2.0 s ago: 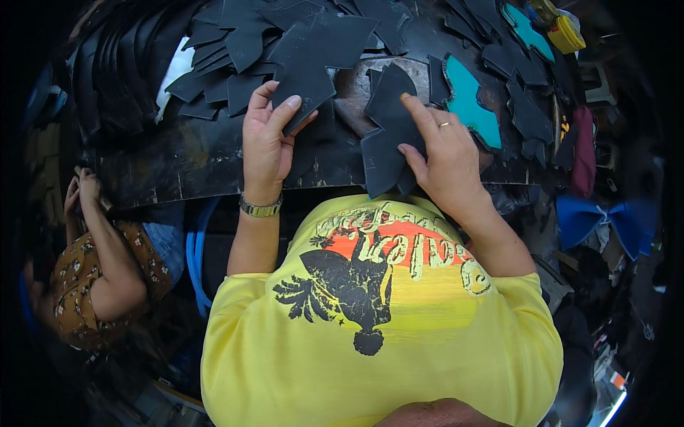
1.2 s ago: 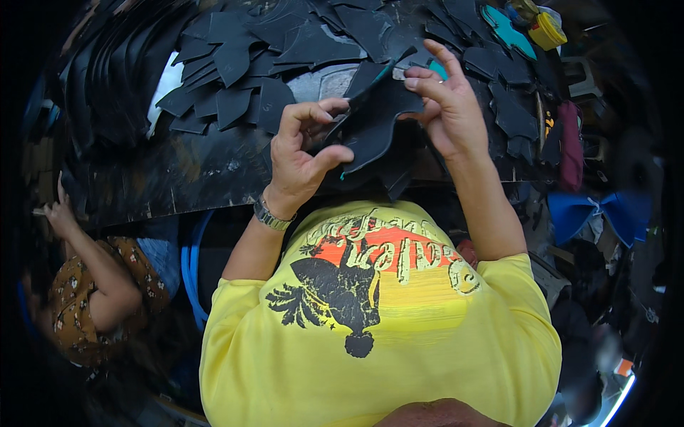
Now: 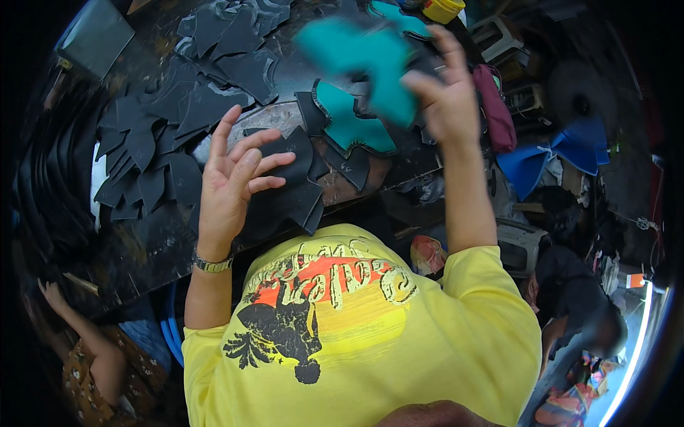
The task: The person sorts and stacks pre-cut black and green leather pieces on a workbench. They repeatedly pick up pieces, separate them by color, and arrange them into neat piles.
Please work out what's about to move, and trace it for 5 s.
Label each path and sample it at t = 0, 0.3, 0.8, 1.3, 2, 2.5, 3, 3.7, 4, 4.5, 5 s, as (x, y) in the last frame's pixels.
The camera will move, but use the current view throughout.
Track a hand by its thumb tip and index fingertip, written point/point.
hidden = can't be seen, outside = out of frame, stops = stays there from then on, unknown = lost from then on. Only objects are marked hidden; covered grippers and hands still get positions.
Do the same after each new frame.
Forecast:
green leather piece with black backing: (363, 62) (472, 43) (451, 44) stops
green leather piece with black backing: (348, 122) (348, 122) (348, 122) (348, 122) (348, 122) (348, 121) (391, 87) (355, 103) (279, 132) (271, 151) (374, 119)
black leather piece: (280, 197) (280, 197) (280, 197) (280, 197) (280, 197) (271, 174) (263, 167) (281, 159) (285, 173) (299, 141) (401, 113)
left hand: (254, 150)/(251, 115) (235, 179)/(238, 155) (208, 200)/(206, 178) (203, 210)/(196, 190) (236, 214)/(213, 185) (246, 208)/(238, 176) (253, 201)/(248, 175) (270, 195)/(264, 161) (264, 189)/(269, 160) (268, 182)/(264, 163) (297, 202)/(294, 171)
right hand: (411, 82)/(434, 34) (477, 48)/(500, 51) (465, 52)/(488, 53) (458, 50)/(491, 48) (331, 202)/(298, 158) (373, 150)/(364, 107) (409, 110)/(430, 73) (379, 128)/(393, 74) (330, 171)/(300, 137) (313, 213)/(293, 163) (398, 145)/(415, 84)

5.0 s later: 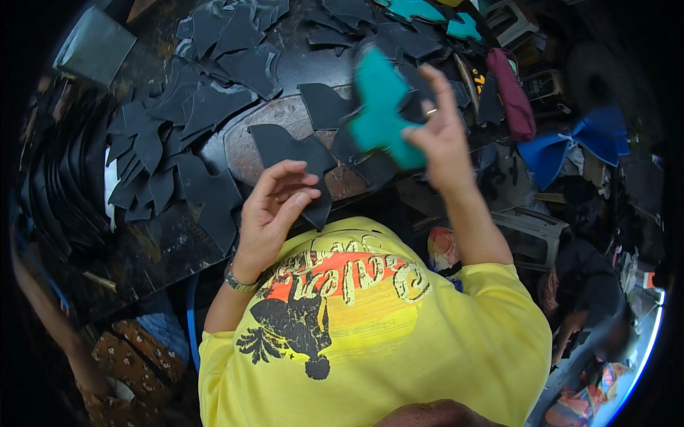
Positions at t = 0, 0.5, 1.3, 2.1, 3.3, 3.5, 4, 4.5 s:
green leather piece with black backing: (382, 109) (442, 100) (441, 108) (372, 155) (456, 100) (432, 109) stops
black leather piece: (411, 101) (464, 98) (462, 99) (410, 103) (417, 85) stops
black leather piece: (211, 195) (211, 195) (211, 195) (211, 195) (211, 195) (211, 195) (211, 195) (206, 210)
left hand: (304, 198)/(301, 166) (227, 210)/(224, 191) (219, 217)/(215, 199) (353, 155)/(363, 155) (317, 185)/(328, 167) (226, 199)/(226, 180) (227, 222)/(177, 193) (215, 217)/(183, 190)
right hand: (408, 135)/(423, 70) (462, 110)/(480, 69) (466, 110)/(478, 74) (442, 106)/(464, 64) (474, 109)/(486, 82) (457, 100)/(467, 67) (341, 180)/(289, 150) (340, 201)/(295, 164)

